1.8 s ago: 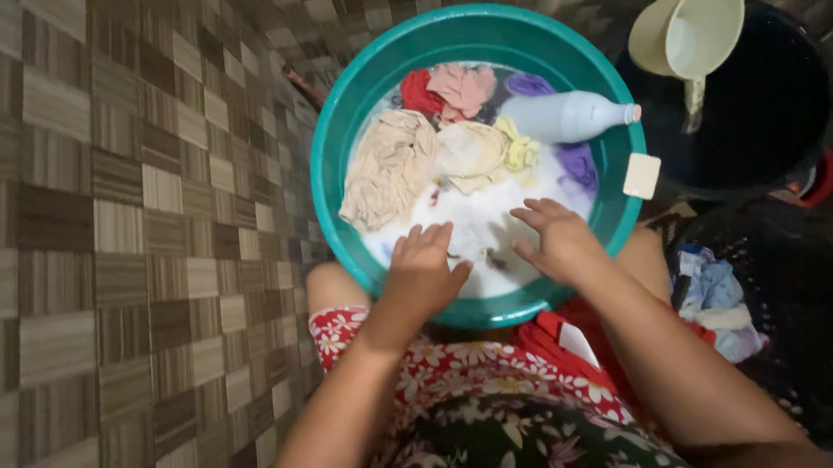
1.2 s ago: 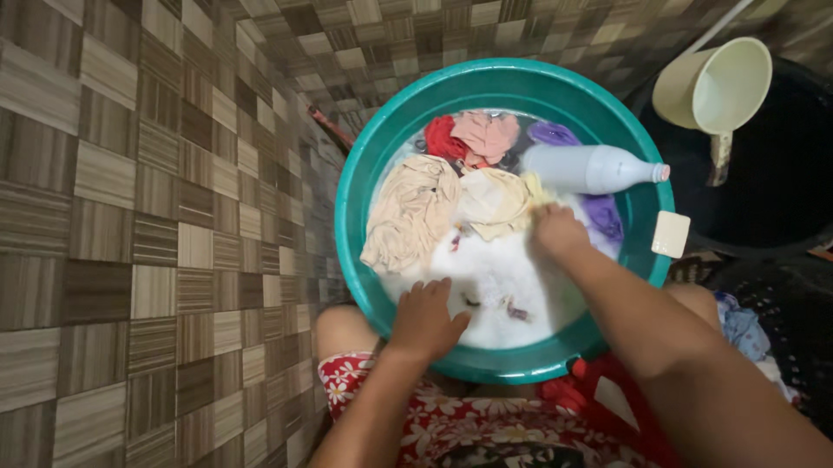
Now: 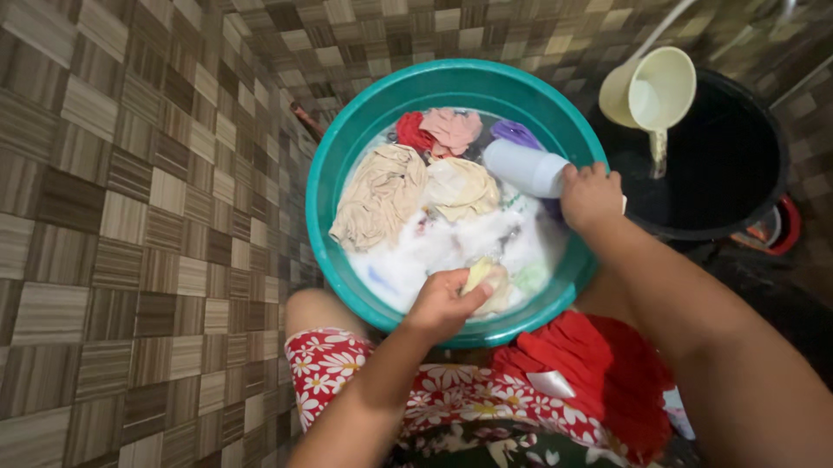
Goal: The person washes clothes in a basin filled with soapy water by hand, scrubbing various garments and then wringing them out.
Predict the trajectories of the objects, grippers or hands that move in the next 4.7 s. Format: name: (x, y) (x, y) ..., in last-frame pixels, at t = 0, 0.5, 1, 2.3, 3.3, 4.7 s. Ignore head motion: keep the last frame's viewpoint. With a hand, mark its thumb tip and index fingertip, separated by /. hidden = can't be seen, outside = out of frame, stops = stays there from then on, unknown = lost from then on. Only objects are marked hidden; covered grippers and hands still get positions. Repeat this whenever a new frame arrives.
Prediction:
pale yellow garment: (487, 282) (488, 256) (602, 215) (677, 259) (613, 219) (430, 279)
white plastic bottle with pink cap: (531, 169) (527, 154) (830, 200) hidden hidden hidden
cream soap bar: (622, 204) (622, 204) (622, 204) (622, 204) (622, 204) (506, 233)
left hand: (488, 288)/(499, 286) (478, 285)/(492, 253) (592, 239)/(596, 223) (622, 291)/(631, 259) (586, 254)/(576, 184) (388, 245)/(449, 246)
right hand: (572, 187)/(572, 179) (548, 158)/(559, 143) outside (602, 391)/(605, 388) (663, 318)/(666, 318) (509, 219)/(499, 216)

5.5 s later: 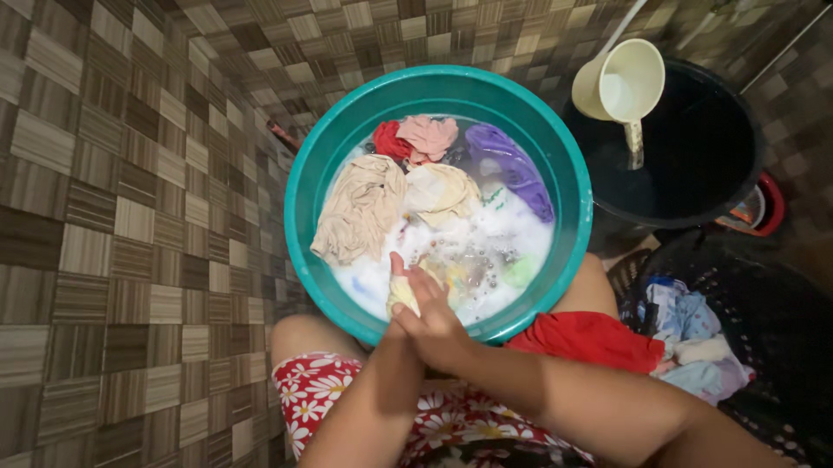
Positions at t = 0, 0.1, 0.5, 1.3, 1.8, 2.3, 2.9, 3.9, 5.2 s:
pale yellow garment: (406, 294) (408, 297) (423, 308) (425, 288) (453, 260) (417, 275) (419, 254) (437, 276) (436, 277)
cream soap bar: hidden hidden hidden (600, 377) (624, 393) (651, 412) stops
left hand: (399, 257)/(434, 248) (398, 263)/(434, 249) (439, 302)/(426, 300) (422, 281)/(431, 267) (463, 251)/(465, 245) (415, 252)/(430, 251) (418, 242)/(430, 258) (429, 279)/(418, 273) (411, 240)/(441, 245)
right hand: (404, 298)/(414, 272) (412, 280)/(423, 260) (473, 229)/(469, 233) (599, 366)/(584, 352) (457, 271)/(452, 231) (375, 311)/(381, 305) (407, 275)/(416, 274) (445, 273)/(450, 268) (455, 234)/(469, 241)

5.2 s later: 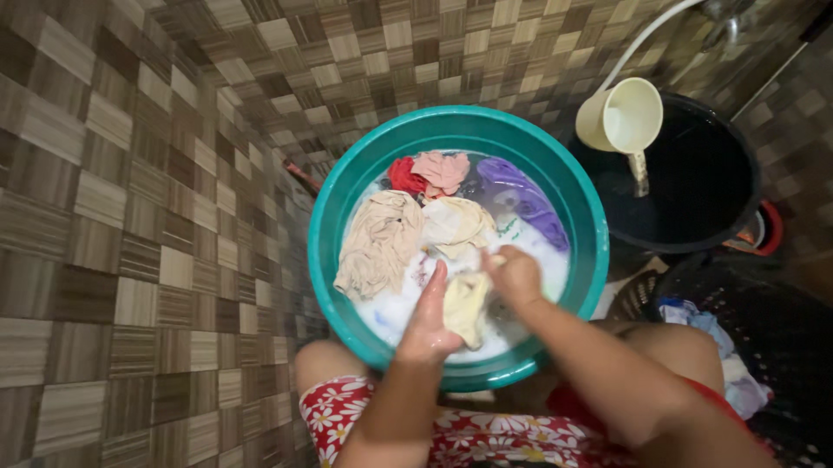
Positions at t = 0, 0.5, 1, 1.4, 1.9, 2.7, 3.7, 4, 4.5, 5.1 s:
pale yellow garment: (465, 303) (465, 297) (437, 287) (454, 288) (478, 289) hidden (508, 279) (504, 288) (461, 260) (475, 299)
left hand: (439, 268)/(469, 272) (460, 291)/(463, 288) (447, 264)/(458, 260) (459, 268)/(471, 266) (470, 267)/(482, 269) (465, 274)/(473, 269) (452, 341)/(451, 330) (435, 326)/(441, 326) (435, 255)/(439, 243) (459, 272)/(472, 272)
right hand: (480, 260)/(494, 266) (464, 305)/(461, 295) (416, 335)/(425, 341) (442, 272)/(452, 285) (477, 254)/(496, 261) (464, 311)/(464, 309) (563, 195)/(558, 214) (567, 211)/(572, 222) (473, 289)/(474, 265) (457, 263)/(467, 272)

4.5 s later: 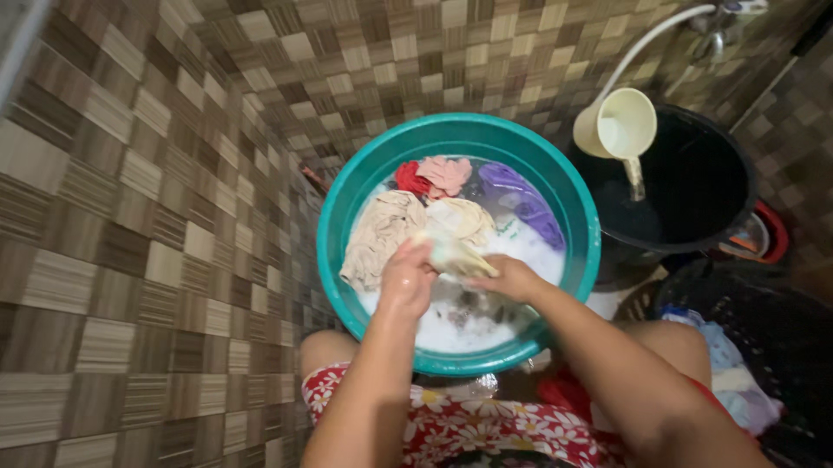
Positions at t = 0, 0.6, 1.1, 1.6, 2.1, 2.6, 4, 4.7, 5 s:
pale yellow garment: (456, 256) (469, 293) (469, 283) (472, 281) (465, 296) (487, 296) (440, 274) (439, 319) (454, 269)
left hand: (430, 249)/(435, 239) (454, 269)/(467, 269) (451, 262)/(469, 268) (445, 256)/(454, 262) (454, 254)/(470, 260) (458, 256)/(465, 281) (415, 251)/(426, 246) (457, 267)/(466, 266) (423, 256)/(435, 245)
right hand: (467, 283)/(468, 262) (451, 257)/(461, 267) (470, 256)/(489, 256) (497, 274)/(494, 274) (431, 306)/(436, 301) (423, 322)/(427, 319) (448, 299)/(448, 269) (438, 316)/(443, 302) (498, 290)/(498, 264)

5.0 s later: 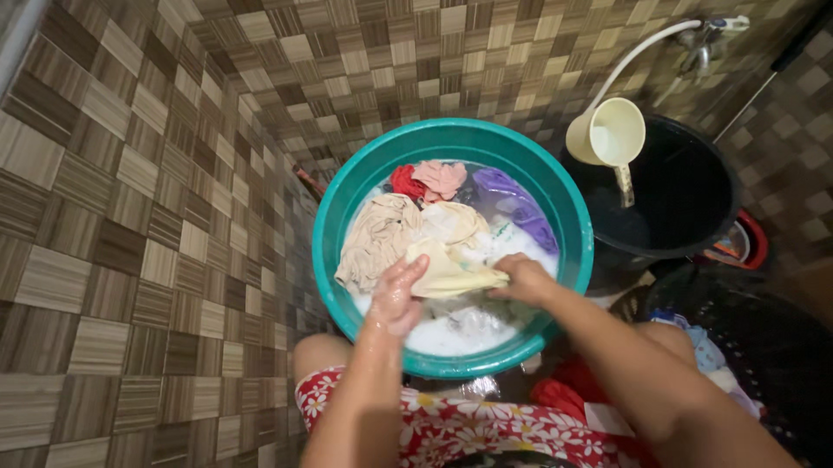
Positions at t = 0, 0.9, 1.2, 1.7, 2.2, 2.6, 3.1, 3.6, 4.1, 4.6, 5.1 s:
pale yellow garment: (453, 273) (457, 306) (472, 311) (477, 311) (474, 309) (476, 305) (473, 303) (470, 302) stops
left hand: (424, 259)/(435, 249) (359, 280)/(426, 271) (411, 294)/(437, 301) (452, 323)/(449, 325) (443, 312)/(450, 309) (446, 311)/(449, 313) (448, 308)/(452, 307) (450, 307)/(454, 306) (456, 307)/(465, 306) (455, 306)/(465, 304) (450, 306)/(459, 303)
right hand: (496, 295)/(495, 269) (528, 267)/(528, 272) (524, 279)/(527, 265) (478, 299)/(475, 297) (473, 317)/(472, 312) (470, 315)/(471, 306) (473, 305)/(475, 303) (469, 308)/(470, 304) (482, 311)/(479, 303) (472, 311)/(473, 307) (481, 309)/(483, 302)

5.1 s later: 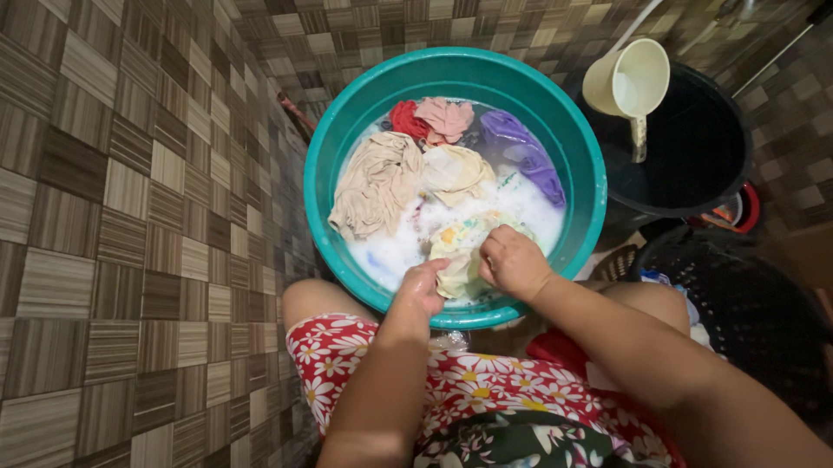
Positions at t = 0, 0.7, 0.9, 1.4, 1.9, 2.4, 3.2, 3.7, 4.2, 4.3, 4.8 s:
pale yellow garment: (466, 255) (471, 259) (468, 259) (465, 258) (481, 253) (489, 253) (475, 259) (464, 263) (456, 249) (458, 260) (466, 228)
left hand: (448, 259)/(456, 256) (423, 260)/(426, 254) (417, 253)/(414, 250) (410, 247)/(409, 244) (434, 239)/(446, 233) (477, 277)/(470, 273) (465, 218)/(481, 224) (453, 217)/(477, 229) (448, 283)/(444, 276) (447, 297)/(443, 293) (455, 221)/(454, 214)
right hand: (485, 263)/(488, 256) (656, 216)/(661, 219) (716, 218)/(725, 225) (789, 232)/(804, 245) (663, 230)/(658, 222) (573, 225)/(591, 184) (453, 228)/(460, 229) (463, 236)/(476, 235) (483, 276)/(475, 253) (490, 289)/(477, 266) (460, 253)/(461, 244)

